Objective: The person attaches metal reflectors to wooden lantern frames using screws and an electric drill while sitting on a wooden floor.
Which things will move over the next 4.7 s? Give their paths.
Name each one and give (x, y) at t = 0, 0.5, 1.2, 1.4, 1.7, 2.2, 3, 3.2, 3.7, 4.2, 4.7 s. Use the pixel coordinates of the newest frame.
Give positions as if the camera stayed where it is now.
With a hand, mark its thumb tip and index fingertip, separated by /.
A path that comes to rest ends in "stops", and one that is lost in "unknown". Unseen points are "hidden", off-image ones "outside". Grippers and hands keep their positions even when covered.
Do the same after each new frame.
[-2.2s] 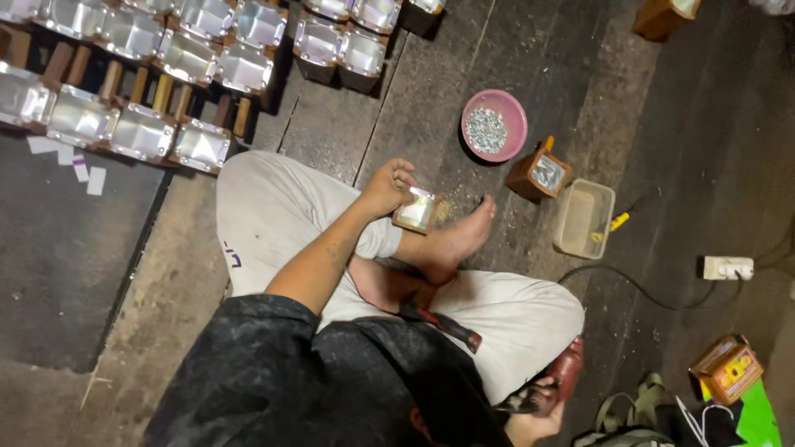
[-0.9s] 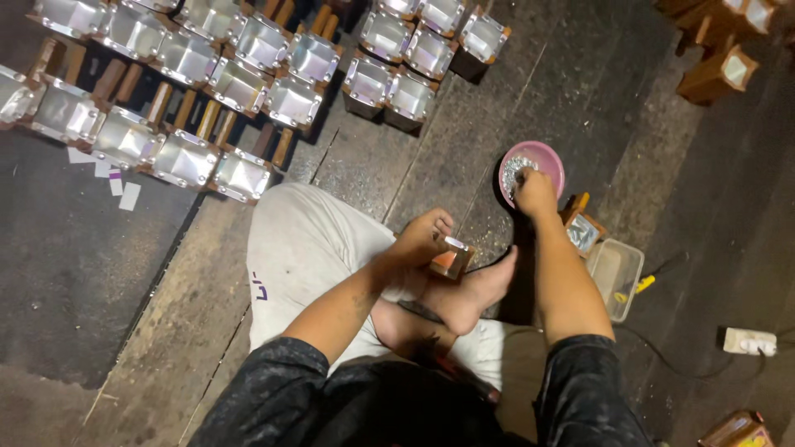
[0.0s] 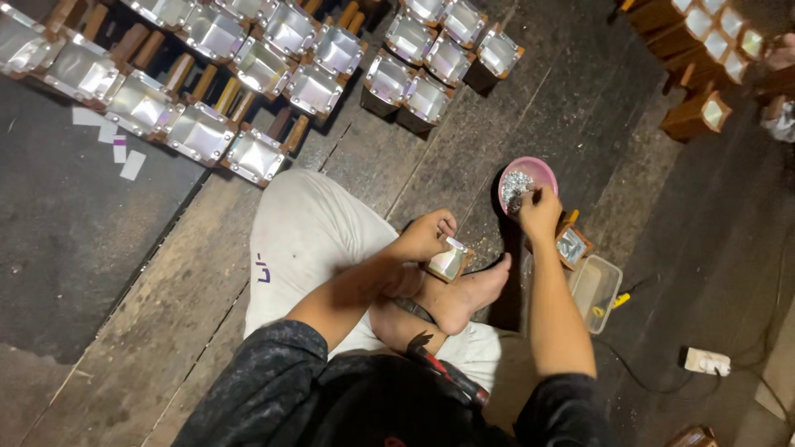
red and black claw hammer: (445, 370) (445, 370) (445, 370) (445, 370) (445, 370) (438, 370) (492, 328) (494, 307) (472, 287) stops
small silver screw: (527, 192) (463, 240) (453, 239) (449, 239) (453, 239) hidden hidden hidden hidden hidden hidden
right hand: (526, 195)/(529, 189) (465, 243)/(467, 236) (449, 240)/(449, 237) (446, 241)/(447, 238) (449, 239)/(461, 234) (432, 378)/(442, 364) (471, 341)/(492, 318) (474, 315)/(506, 291) (458, 292)/(481, 268) (459, 292)/(476, 274) (459, 287)/(471, 278)

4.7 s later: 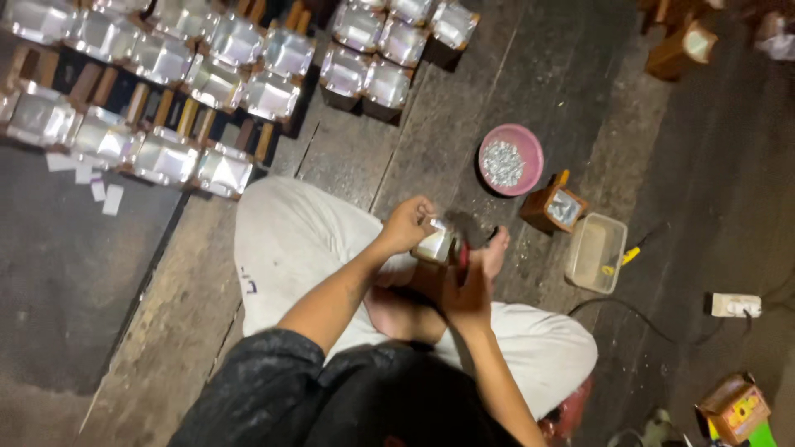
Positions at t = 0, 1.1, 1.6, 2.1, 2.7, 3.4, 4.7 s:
wooden lantern frame with handle: (434, 242) (438, 238) (441, 196) (446, 192) (446, 196) (446, 198) (447, 203)
red and black claw hammer: (462, 261) (486, 288) (444, 360) (450, 352) stops
left hand: (435, 220)/(434, 208) (438, 220)/(441, 208) (425, 190)/(436, 168) (433, 185)/(442, 159) (440, 186)/(443, 166) (438, 179)/(445, 170) (441, 186)/(447, 175)
right hand: (452, 263)/(464, 252) (462, 294)/(485, 268) (444, 365)/(446, 352) (529, 278)/(535, 269) (564, 209)/(570, 198) (566, 211)/(577, 206) (562, 202)/(564, 200)

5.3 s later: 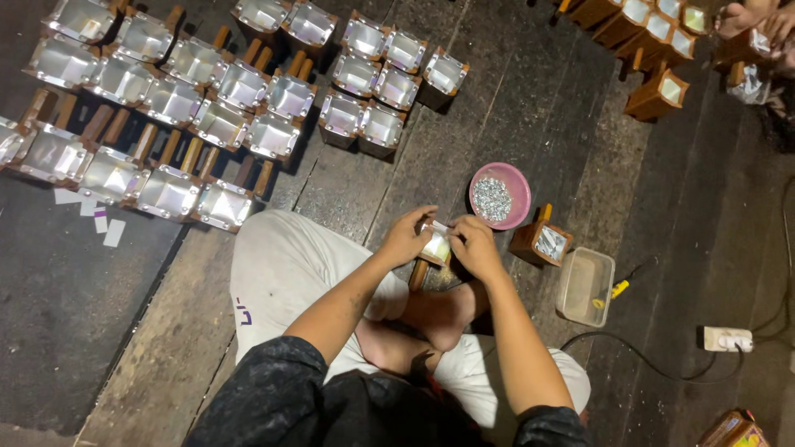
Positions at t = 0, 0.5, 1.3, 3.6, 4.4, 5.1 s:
red electric drill: hidden hidden hidden hidden (512, 231) (497, 224)
left hand: (430, 229)/(439, 210) (438, 230)/(447, 211) (440, 231)/(443, 225) (449, 233)/(452, 224) stops

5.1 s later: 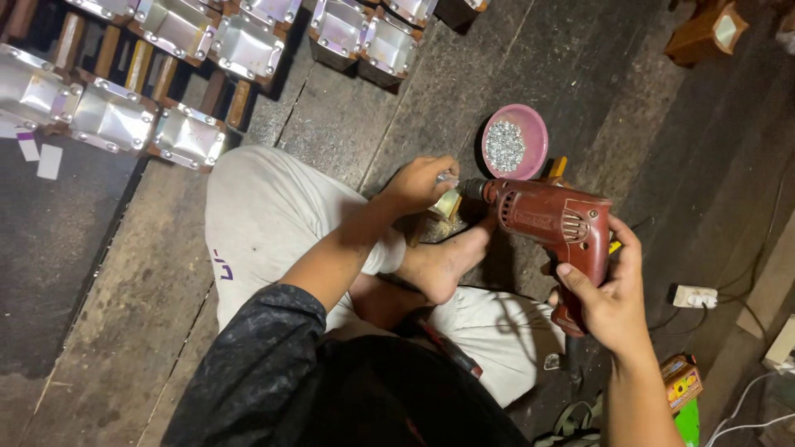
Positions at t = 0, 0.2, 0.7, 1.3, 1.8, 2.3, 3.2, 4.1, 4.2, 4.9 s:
red electric drill: (555, 223) (558, 224) (555, 221) (540, 218) (539, 216) (541, 213) (533, 213) stops
left hand: (452, 187)/(455, 175) (450, 186)/(454, 176) (450, 185)/(452, 178) (447, 185)/(455, 174) (450, 184)/(455, 173) (448, 185)/(453, 178) (447, 184)/(444, 160) (448, 184)/(446, 162) (447, 184)/(445, 163) (449, 183)/(444, 169)
right hand: (564, 269)/(607, 219) (565, 269)/(609, 221) (562, 267)/(605, 221) (549, 267)/(586, 209) (547, 266)/(583, 208) (552, 260)/(590, 201) (541, 259)/(586, 200) (535, 259)/(578, 204) stops

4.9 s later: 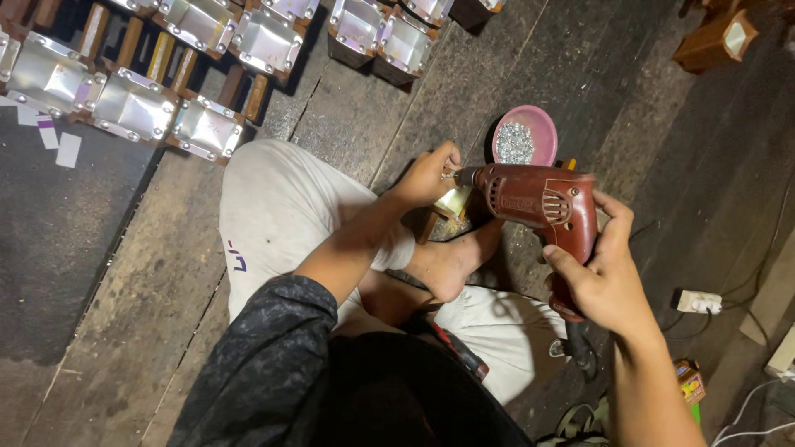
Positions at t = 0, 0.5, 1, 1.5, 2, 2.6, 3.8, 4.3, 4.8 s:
red electric drill: (544, 205) (548, 204) (548, 204) (545, 205) (539, 204) (538, 203) (639, 401) (559, 418) hidden
right hand: (552, 251)/(591, 199) (554, 249)/(595, 199) (556, 249)/(595, 198) (551, 252)/(590, 204) (548, 251)/(586, 198) (546, 250)/(585, 197) (636, 437)/(608, 409) (530, 378)/(529, 371) (565, 280)/(575, 273)

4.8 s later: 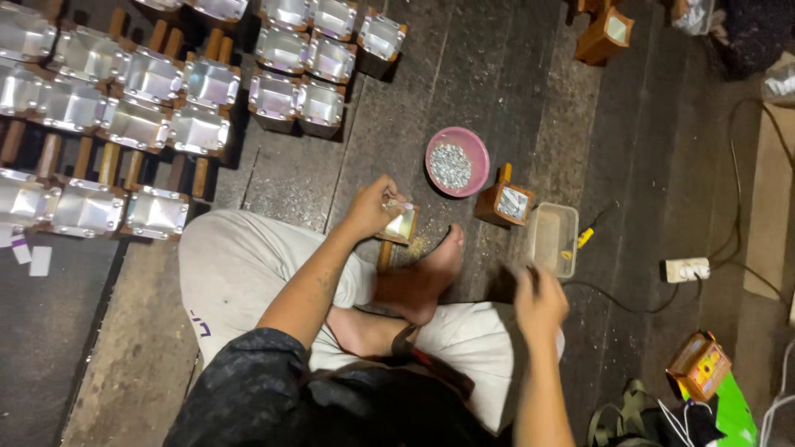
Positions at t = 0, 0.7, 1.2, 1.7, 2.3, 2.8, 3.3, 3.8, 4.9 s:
red and black claw hammer: (434, 366) (434, 366) (434, 366) (434, 366) (434, 366) (430, 340) (444, 241) (433, 241) (415, 353)
small silver screw: hidden (454, 156) (420, 202) (414, 201) (415, 206) hidden hidden hidden hidden
right hand: (524, 273)/(532, 264) (453, 164)/(458, 160) (421, 204)/(420, 195) (413, 204)/(413, 201) (421, 210)/(434, 195) (431, 350)/(431, 347) (437, 258)/(455, 228) (430, 254)/(441, 225) (417, 363)/(409, 350)

